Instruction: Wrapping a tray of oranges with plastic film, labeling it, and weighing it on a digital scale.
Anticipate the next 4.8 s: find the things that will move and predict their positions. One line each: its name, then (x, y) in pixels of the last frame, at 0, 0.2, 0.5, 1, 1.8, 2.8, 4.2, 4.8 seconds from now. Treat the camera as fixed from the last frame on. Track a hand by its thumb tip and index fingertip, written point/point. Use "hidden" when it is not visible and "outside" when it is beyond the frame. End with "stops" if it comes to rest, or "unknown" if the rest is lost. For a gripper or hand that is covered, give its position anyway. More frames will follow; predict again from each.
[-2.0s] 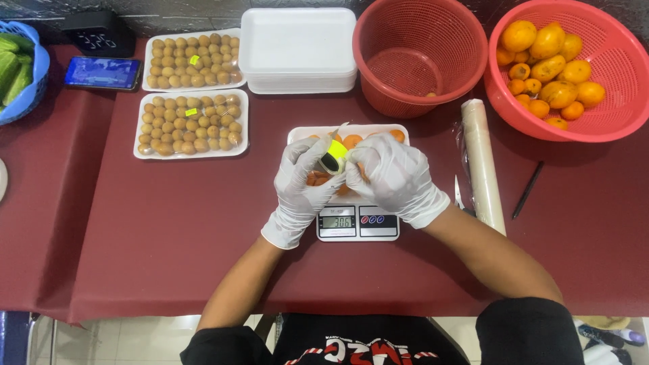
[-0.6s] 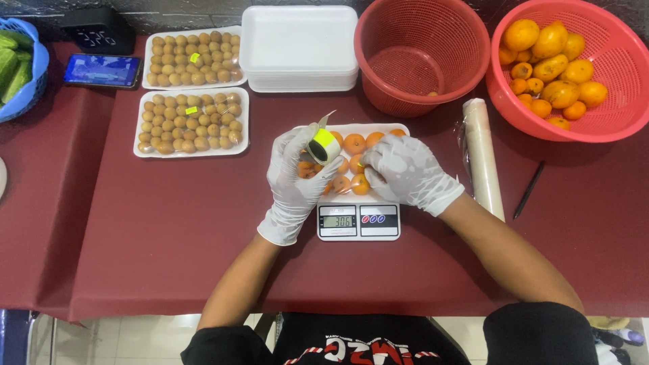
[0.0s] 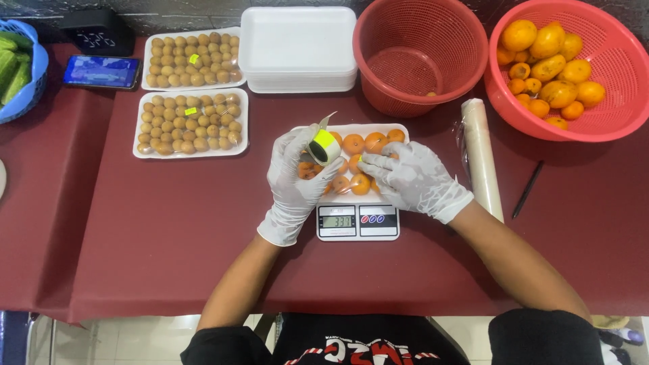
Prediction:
wrapped white tray of oranges: (349, 164) (349, 164) (349, 164) (349, 164) (349, 164) (349, 164) (349, 162) (337, 150)
roll of yellow labels: (323, 147) (324, 147) (324, 148) (372, 177) (506, 181) (523, 158) stops
small yellow price sticker: (361, 160) hidden hidden hidden (363, 161) (363, 161) (360, 160) (348, 148)
left hand: (341, 156)/(309, 126) (342, 156)/(310, 126) (341, 157)/(309, 126) (381, 196)/(363, 146) (490, 199)/(497, 178) (508, 181)/(516, 171) (291, 168)/(294, 161) (258, 169)/(263, 151)
right hand: (375, 177)/(360, 164) (374, 177)/(361, 164) (374, 176)/(361, 162) (370, 202)/(379, 142) (490, 196)/(522, 162) (519, 163)/(529, 146) (414, 184)/(404, 172) (413, 176)/(403, 156)

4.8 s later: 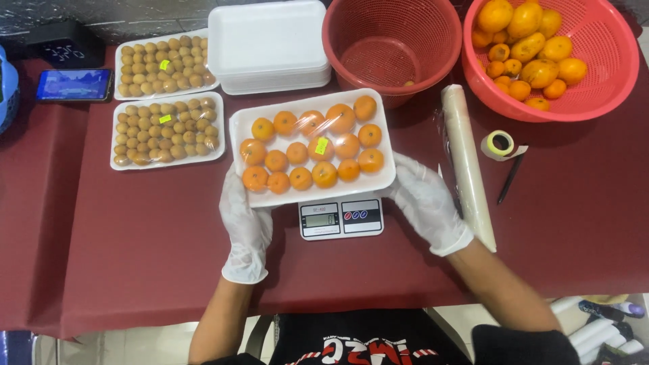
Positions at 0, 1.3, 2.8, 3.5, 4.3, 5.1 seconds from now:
wrapped white tray of oranges: (312, 148) (300, 162) (291, 179) (303, 188) (299, 205) (254, 221)
small yellow price sticker: (321, 146) (316, 163) (308, 182) (317, 187) (312, 203) (268, 216)
left hand: (232, 174)/(238, 155) (225, 197)/(235, 184) (219, 216)/(226, 202) (227, 215)/(236, 203) (216, 177)/(244, 173) (163, 201)/(184, 200)
right hand: (388, 170)/(379, 150) (383, 172)/(373, 168) (365, 161)/(356, 156) (354, 129)/(340, 144) (355, 127)/(340, 147) (319, 177)/(312, 179)

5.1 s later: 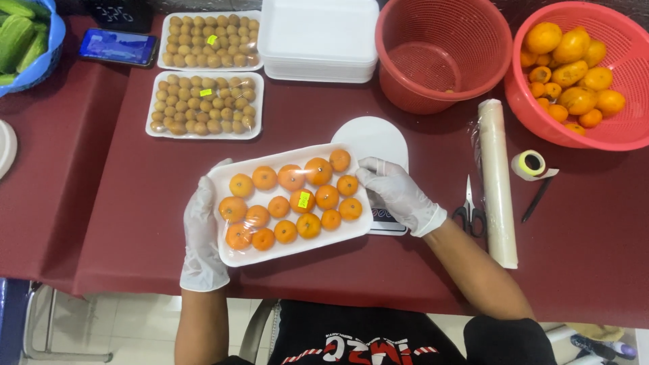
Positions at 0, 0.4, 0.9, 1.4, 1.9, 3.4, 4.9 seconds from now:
wrapped white tray of oranges: (290, 203) (249, 192) (199, 190) (183, 184) (186, 178) (190, 174) (190, 174)
small yellow price sticker: (304, 200) (264, 188) (209, 188) (191, 184) (190, 178) stops
left hand: (212, 168)/(229, 171) (149, 205)/(168, 188) (120, 200)/(129, 192) (111, 185)/(118, 194) (123, 175)/(115, 172) (319, 164)/(318, 137) (323, 166)/(318, 137)
right hand: (356, 170)/(348, 170) (321, 168)/(315, 169) (264, 169)/(261, 169) (243, 185)/(232, 183) (247, 183)/(238, 184) (419, 173)/(435, 145) (419, 171)/(431, 141)

